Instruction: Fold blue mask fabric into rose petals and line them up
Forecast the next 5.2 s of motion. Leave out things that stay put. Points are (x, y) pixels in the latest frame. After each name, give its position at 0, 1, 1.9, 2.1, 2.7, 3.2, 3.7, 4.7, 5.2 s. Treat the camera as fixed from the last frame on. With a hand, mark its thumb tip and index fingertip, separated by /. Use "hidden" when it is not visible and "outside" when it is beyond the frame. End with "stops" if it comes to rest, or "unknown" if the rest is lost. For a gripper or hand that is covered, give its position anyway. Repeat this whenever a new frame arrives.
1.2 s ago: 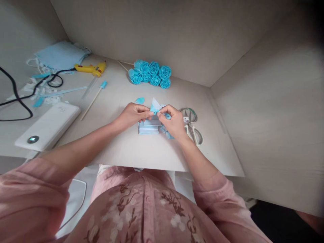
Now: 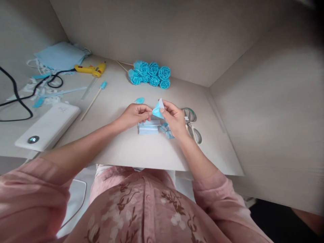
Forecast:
right hand: (160, 109)/(158, 102) (164, 106)/(162, 108) (159, 109)/(161, 97) (158, 110)/(159, 98) (163, 107)/(165, 94) (156, 112)/(158, 98) (155, 113)/(158, 98) (156, 114)/(153, 113) (156, 113)/(157, 114)

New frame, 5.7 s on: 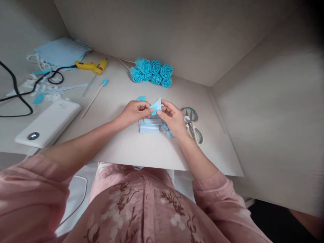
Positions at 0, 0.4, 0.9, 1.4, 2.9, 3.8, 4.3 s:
folded blue mask fabric piece: (156, 107) (155, 108) (155, 115) (155, 115) (154, 112) stops
left hand: (156, 111)/(149, 114) (156, 112)/(149, 115) (157, 118)/(150, 121) (158, 116)/(151, 119) (156, 113)/(150, 115) stops
right hand: (156, 111)/(158, 101) (155, 113)/(154, 106) (156, 112)/(156, 113) (160, 113)/(153, 112) (157, 110)/(158, 112) (188, 121)/(187, 119) (188, 118)/(185, 117)

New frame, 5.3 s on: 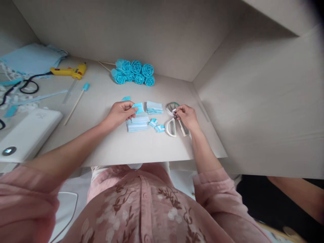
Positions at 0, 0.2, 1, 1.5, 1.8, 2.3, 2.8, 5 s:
small white tape piece: hidden hidden hidden (176, 107) (154, 105) (142, 106) (141, 107) hidden
right hand: (177, 110)/(176, 111) (178, 107)/(178, 110) (177, 110)/(175, 111) (178, 103)/(176, 105) (155, 106)/(152, 107) (147, 110)/(142, 109) (146, 112)/(140, 111) unknown

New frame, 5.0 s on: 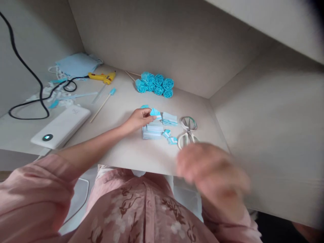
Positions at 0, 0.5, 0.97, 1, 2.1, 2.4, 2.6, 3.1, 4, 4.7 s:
folded blue mask fabric piece: (155, 113) (155, 112) (152, 111) (152, 111) (154, 111) (156, 113) (157, 116) (158, 117) (157, 120) (157, 120)
small white tape piece: hidden hidden hidden hidden hidden (193, 123) (179, 118) (167, 113) (162, 119) hidden
left hand: (158, 118)/(152, 120) (158, 116)/(151, 118) (156, 115)/(152, 113) (156, 115)/(152, 113) (156, 114)/(154, 112) (157, 117)/(156, 115) (159, 118)/(155, 117) (161, 118)/(157, 120) (161, 122)/(157, 123) (161, 118)/(159, 123)

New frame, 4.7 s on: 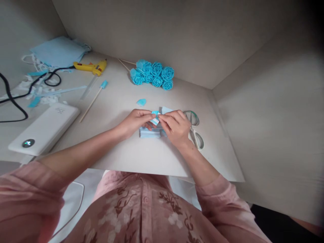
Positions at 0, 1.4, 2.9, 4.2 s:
left hand: (160, 116)/(157, 121) (158, 121)/(151, 124) (158, 117)/(152, 120) (154, 118)/(154, 120)
right hand: (160, 120)/(156, 118) (159, 116)/(160, 104) (156, 118)/(157, 105) (157, 121)/(154, 110)

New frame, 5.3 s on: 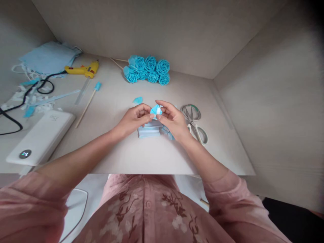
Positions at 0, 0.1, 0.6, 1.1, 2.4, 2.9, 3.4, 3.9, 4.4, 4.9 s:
folded blue mask fabric piece: (156, 111) (156, 111) (155, 115) (152, 114) (152, 114) (150, 111) (153, 109) (155, 110) (122, 88) (124, 96)
left hand: (157, 115)/(152, 115) (157, 117)/(151, 118) (155, 118)/(149, 120) (156, 118)/(150, 120) (154, 119)/(149, 121) (152, 115)/(147, 118) (154, 112)/(148, 113) (153, 113)/(147, 115) (119, 93)/(118, 93) (122, 99)/(122, 96)
right hand: (155, 115)/(154, 102) (155, 115)/(154, 103) (157, 113)/(155, 103) (155, 115)/(153, 105) (155, 119)/(151, 105) (157, 115)/(153, 103) (156, 117)/(154, 104) (156, 116)/(154, 104) (164, 107)/(161, 98) (166, 106)/(162, 99)

